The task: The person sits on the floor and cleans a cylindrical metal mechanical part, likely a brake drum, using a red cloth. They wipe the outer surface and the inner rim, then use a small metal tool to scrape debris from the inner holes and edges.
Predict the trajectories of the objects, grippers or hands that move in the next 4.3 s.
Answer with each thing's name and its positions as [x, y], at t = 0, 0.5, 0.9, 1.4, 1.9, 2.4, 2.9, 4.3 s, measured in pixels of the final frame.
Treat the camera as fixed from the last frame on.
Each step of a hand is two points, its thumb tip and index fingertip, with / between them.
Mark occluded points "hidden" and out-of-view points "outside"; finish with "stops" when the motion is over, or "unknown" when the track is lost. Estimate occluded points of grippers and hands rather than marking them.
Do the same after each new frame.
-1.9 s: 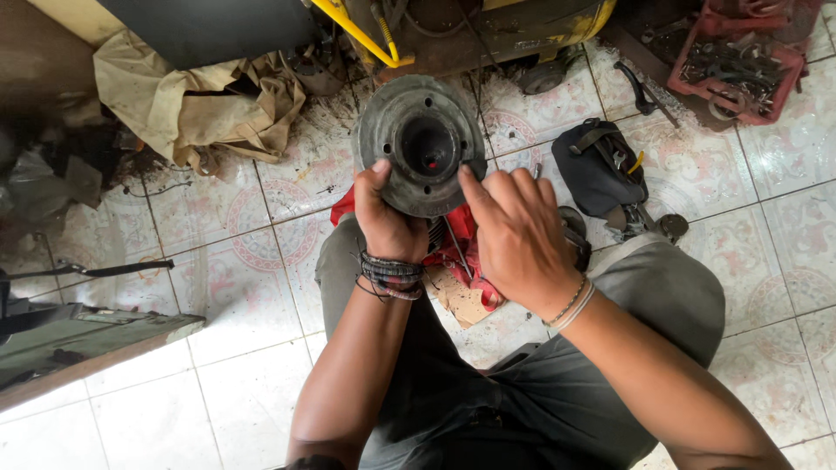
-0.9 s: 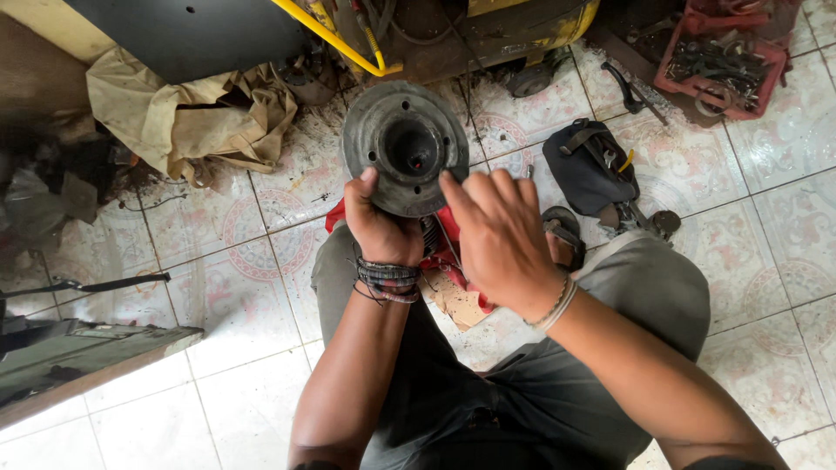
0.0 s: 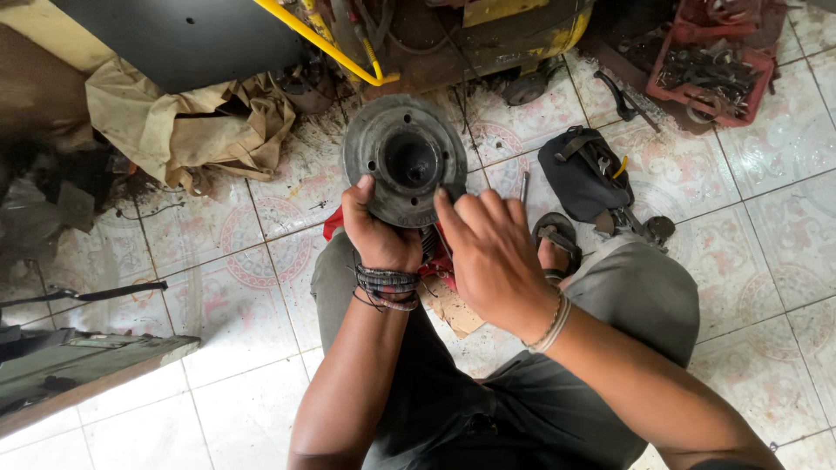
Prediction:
dark gray sandpaper strip: [452, 192] [468, 165] [468, 168] [454, 197] [460, 182] [448, 198] [452, 191] [455, 179]
right hand: [468, 242]/[436, 205] [479, 220]/[457, 175] [478, 224]/[457, 177] [465, 252]/[441, 207] [472, 230]/[450, 190] [460, 250]/[433, 210] [463, 232]/[440, 203] [466, 220]/[441, 199]

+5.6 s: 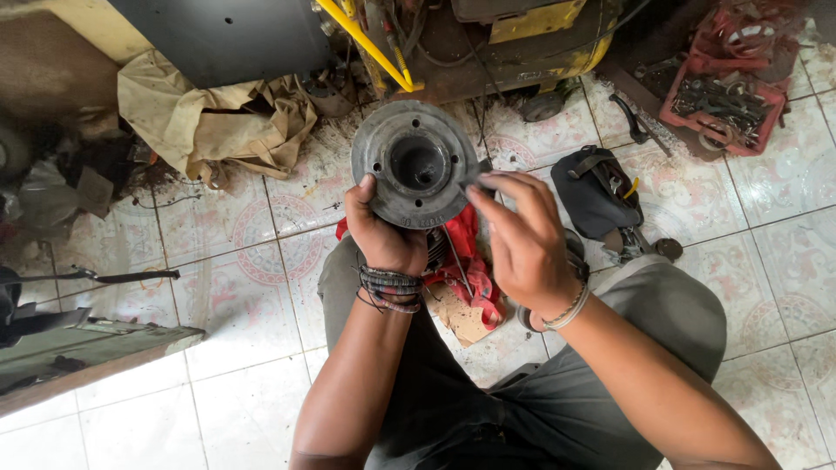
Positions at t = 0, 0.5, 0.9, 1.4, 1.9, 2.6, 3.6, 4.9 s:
dark gray sandpaper strip: [481, 176] hidden hidden hidden [456, 188] hidden [467, 186] [450, 194]
right hand: [496, 222]/[470, 200] [453, 252]/[428, 243] [453, 259]/[428, 248] [452, 256]/[423, 244] [474, 234]/[448, 220] [469, 251]/[442, 240] [490, 220]/[467, 206] [474, 230]/[450, 210]

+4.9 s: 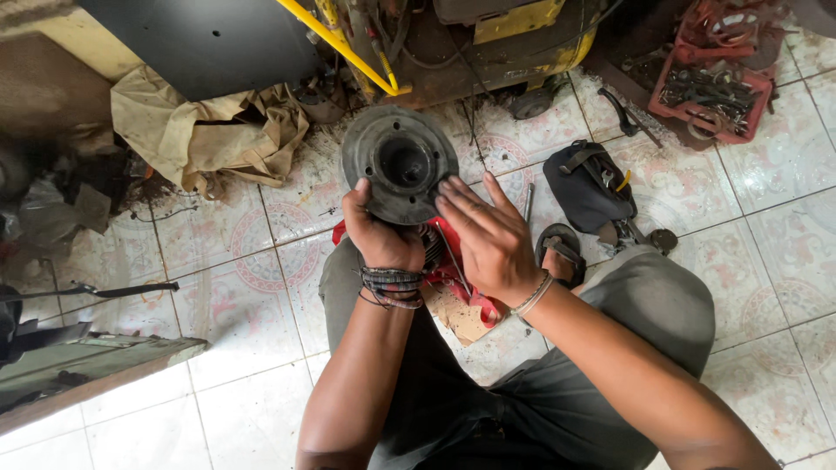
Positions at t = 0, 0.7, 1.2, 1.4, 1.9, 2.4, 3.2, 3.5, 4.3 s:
round gray metal cylinder part: [400, 164] [382, 167] [393, 165] [378, 161] [395, 168] [400, 165] [393, 170] [400, 178] [430, 195]
dark gray sandpaper strip: [438, 193] [451, 181] [461, 173] [464, 169] [405, 237] [443, 172] [451, 180] [493, 148] [454, 152]
left hand: [361, 183]/[383, 171] [351, 192]/[368, 173] [361, 189]/[378, 172] [339, 190]/[351, 170] [348, 192]/[373, 174] [359, 184]/[380, 167] [346, 188]/[364, 170] [351, 187]/[371, 174] [390, 199]/[412, 187]
right hand: [463, 228]/[438, 209] [441, 249]/[410, 230] [443, 253]/[410, 234] [496, 203]/[473, 181] [437, 263]/[407, 247] [465, 209]/[445, 187] [471, 218]/[448, 197] [516, 183]/[499, 161] [483, 197]/[454, 172]

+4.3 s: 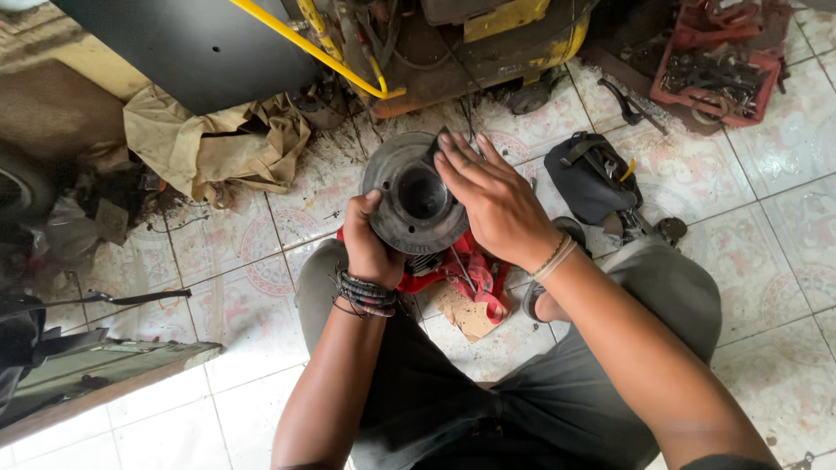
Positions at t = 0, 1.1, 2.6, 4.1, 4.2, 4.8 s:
round gray metal cylinder part: [417, 192] [398, 181] [394, 179] [402, 179] stops
dark gray sandpaper strip: [436, 148] [431, 165] [423, 166] [404, 209] [434, 172] [412, 214]
left hand: [377, 198]/[399, 185] [359, 201]/[377, 186] [355, 196]/[376, 181] [365, 198]/[384, 178] [369, 200]/[381, 180] [361, 197]/[387, 182]
right hand: [468, 191]/[437, 167] [461, 205]/[431, 184] [451, 208]/[422, 189] [433, 248]/[401, 235] [457, 217]/[430, 198] [443, 240]/[414, 231]

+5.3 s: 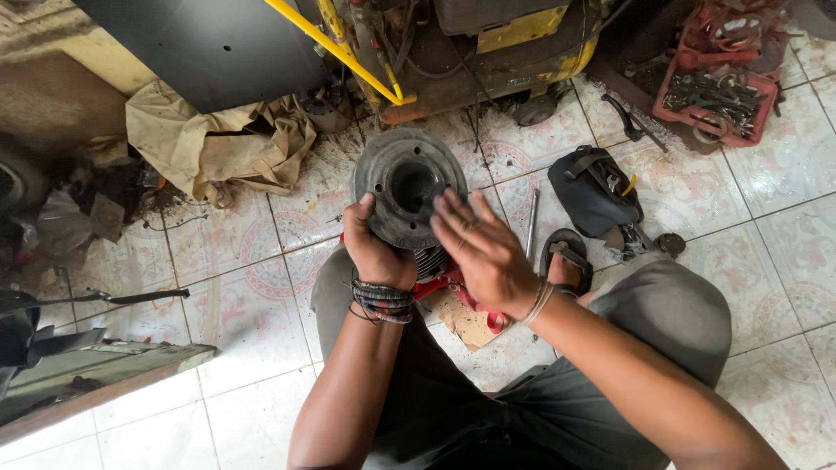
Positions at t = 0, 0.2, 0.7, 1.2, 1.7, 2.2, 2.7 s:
round gray metal cylinder part: [410, 187] [409, 188] [413, 187] [412, 181] [417, 179] [428, 175] [500, 208]
dark gray sandpaper strip: [432, 204] [442, 198] [416, 236] [442, 186] [428, 208] [537, 150] [543, 125]
left hand: [369, 203]/[390, 189] [368, 207]/[389, 191] [366, 207]/[391, 192] [375, 203]/[390, 181] [379, 202]/[396, 181] [382, 203]/[398, 177] [434, 197]/[469, 179]
right hand: [455, 244]/[431, 229] [467, 232]/[442, 219] [442, 270]/[418, 259] [466, 223]/[442, 203] [455, 239]/[430, 224] [551, 185]/[553, 140] [567, 166]/[570, 110]

